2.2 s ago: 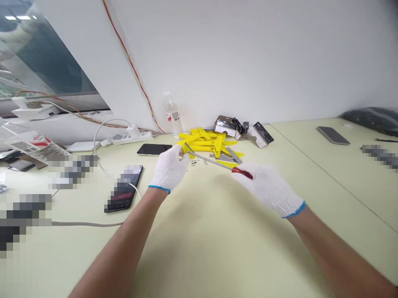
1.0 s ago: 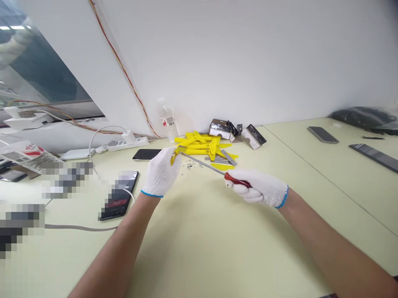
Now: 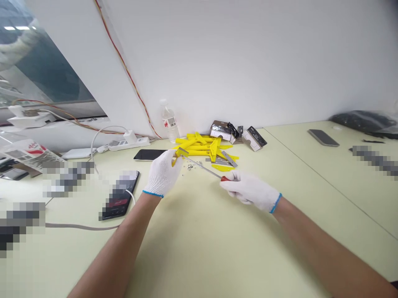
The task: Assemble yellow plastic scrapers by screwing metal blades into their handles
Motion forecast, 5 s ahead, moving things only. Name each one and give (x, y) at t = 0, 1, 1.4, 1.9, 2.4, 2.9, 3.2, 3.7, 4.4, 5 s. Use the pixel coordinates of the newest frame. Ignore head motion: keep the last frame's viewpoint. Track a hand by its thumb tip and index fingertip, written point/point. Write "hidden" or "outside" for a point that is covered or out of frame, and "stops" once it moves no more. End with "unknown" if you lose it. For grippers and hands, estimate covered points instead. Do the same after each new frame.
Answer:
right hand: (221, 183)/(231, 190) (222, 185)/(231, 188) (219, 183)/(231, 190) (218, 185)/(228, 191) (221, 178)/(224, 192) (219, 179)/(228, 191) (224, 177)/(226, 179) (224, 178)/(227, 182) (223, 177)/(226, 186) (221, 178)/(227, 188)

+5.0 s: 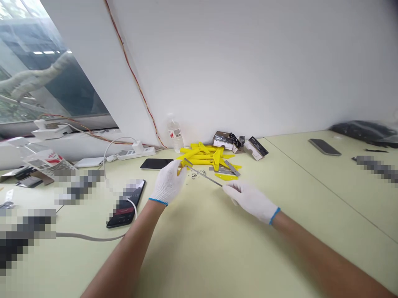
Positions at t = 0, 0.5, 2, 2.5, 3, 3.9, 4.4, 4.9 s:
red-handled screwdriver: (220, 185) (219, 184) (217, 187) (219, 184) (231, 192) (253, 188) stops
yellow plastic scraper with metal blade: (180, 169) (180, 169) (179, 168) (180, 180) (181, 179) (189, 181) (190, 173) (199, 174)
left hand: (183, 168)/(184, 168) (182, 167)/(184, 167) (184, 167)/(183, 167) (189, 168)/(187, 168) (187, 167)/(189, 165) (197, 171)/(197, 170) (196, 172)/(200, 169) (201, 176)/(203, 176)
right hand: (225, 187)/(230, 196) (225, 185)/(231, 194) (224, 189)/(232, 199) (226, 187)/(234, 196) (244, 193)/(244, 197) (206, 190)/(210, 188) (209, 170)/(209, 180) unknown

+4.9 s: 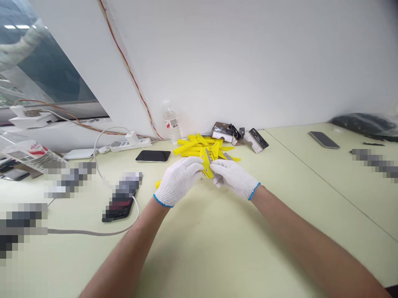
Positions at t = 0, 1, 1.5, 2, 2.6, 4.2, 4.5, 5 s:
left hand: (199, 170)/(201, 170) (202, 171)/(194, 177) (201, 171)/(196, 178) (202, 172)/(194, 178) (198, 167)/(194, 173) (200, 174)/(197, 179) (199, 173)/(197, 177) (198, 168)/(198, 158)

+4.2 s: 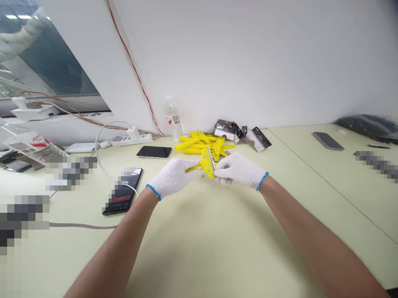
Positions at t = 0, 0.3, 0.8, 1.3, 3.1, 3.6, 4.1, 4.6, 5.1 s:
yellow plastic scraper with metal blade: (197, 166) (196, 165) (195, 162) (189, 169) (193, 176) (191, 173) (195, 165) stops
left hand: (201, 171)/(198, 176) (200, 170)/(198, 174) (199, 165)/(199, 155) (201, 168)/(206, 163) (210, 166)/(207, 159) (205, 161)/(201, 162) (205, 163)/(203, 162) stops
right hand: (218, 175)/(222, 182) (219, 172)/(221, 180) (210, 170)/(213, 177) (205, 164)/(214, 170) unknown

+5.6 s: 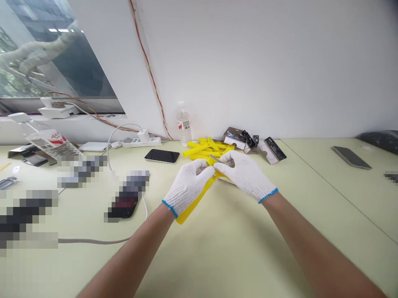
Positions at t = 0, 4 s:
yellow plastic scraper with metal blade: (202, 187) (193, 177)
left hand: (217, 167)/(212, 171) (198, 159)/(194, 162)
right hand: (215, 163)/(221, 167) (258, 190)/(252, 190)

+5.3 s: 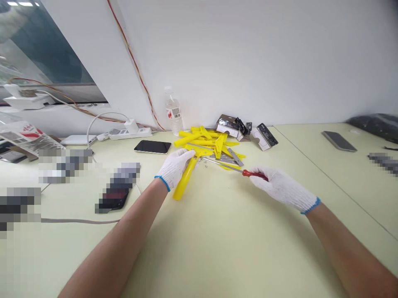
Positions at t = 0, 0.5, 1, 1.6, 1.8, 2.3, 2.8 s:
yellow plastic scraper with metal blade: hidden hidden (187, 166) (185, 162) (186, 162) (186, 162) (188, 154)
right hand: (252, 177)/(247, 178) (255, 177)/(249, 176) (257, 176)/(257, 182) (245, 175)/(248, 184) stops

